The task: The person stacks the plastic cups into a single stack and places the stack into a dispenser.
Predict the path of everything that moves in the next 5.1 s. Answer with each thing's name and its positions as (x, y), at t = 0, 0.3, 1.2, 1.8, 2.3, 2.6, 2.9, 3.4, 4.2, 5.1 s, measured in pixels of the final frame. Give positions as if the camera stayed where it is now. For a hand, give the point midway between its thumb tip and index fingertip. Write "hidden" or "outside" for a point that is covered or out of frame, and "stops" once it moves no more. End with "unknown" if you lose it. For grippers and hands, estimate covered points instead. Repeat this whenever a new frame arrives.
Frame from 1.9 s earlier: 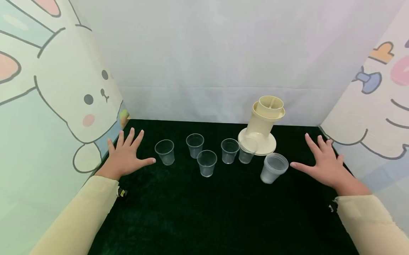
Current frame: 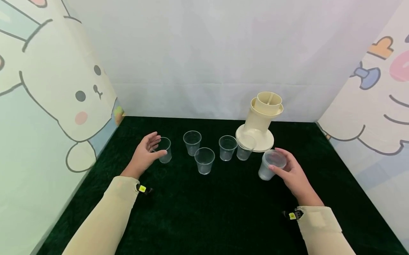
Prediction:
clear plastic cup: (164, 150) (163, 150) (164, 150) (164, 145) (168, 140) (177, 136) (188, 133) (214, 137) (247, 141) (273, 138)
left hand: (159, 141) (159, 144) (160, 144) (161, 139) (165, 131) (175, 128) (188, 126) (217, 129) (252, 133) (281, 130)

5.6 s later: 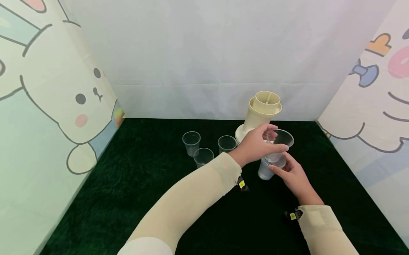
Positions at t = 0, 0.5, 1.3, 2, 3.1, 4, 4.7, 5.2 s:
clear plastic cup: (278, 145) (278, 153) (273, 160) stops
left hand: (285, 137) (285, 147) (281, 153) (277, 145) (218, 146) (201, 152) (207, 156) (206, 156)

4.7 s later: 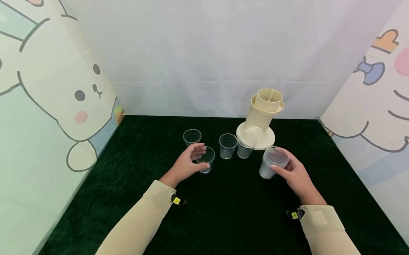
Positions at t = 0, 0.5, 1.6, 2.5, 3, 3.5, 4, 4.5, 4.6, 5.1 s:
clear plastic cup: (205, 159) (205, 160) (217, 164) (250, 161) (264, 145) (277, 139) (289, 140) (286, 142) (284, 143) (279, 151)
left hand: (208, 154) (207, 154) (220, 159) (256, 156) (270, 140) (286, 132) (299, 132) (296, 135) (294, 136) (287, 145)

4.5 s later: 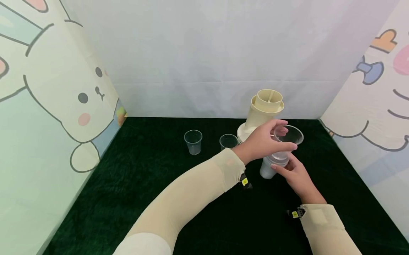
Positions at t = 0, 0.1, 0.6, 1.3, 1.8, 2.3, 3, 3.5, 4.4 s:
clear plastic cup: (286, 142) (284, 143) (279, 151) (276, 157) stops
left hand: (295, 134) (293, 136) (287, 144) (284, 151) (281, 147) (269, 138) (232, 123) (205, 117) (194, 128)

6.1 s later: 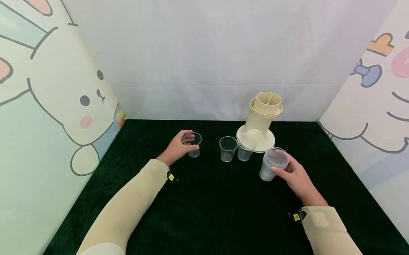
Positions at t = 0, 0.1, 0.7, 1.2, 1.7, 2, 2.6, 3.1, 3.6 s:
clear plastic cup: (194, 145) (194, 145) (199, 140) (208, 138) (226, 140) (239, 139) (264, 143) (273, 142) (278, 143)
left hand: (195, 138) (195, 138) (201, 133) (212, 131) (232, 133) (246, 132) (273, 136) (282, 134) (288, 137)

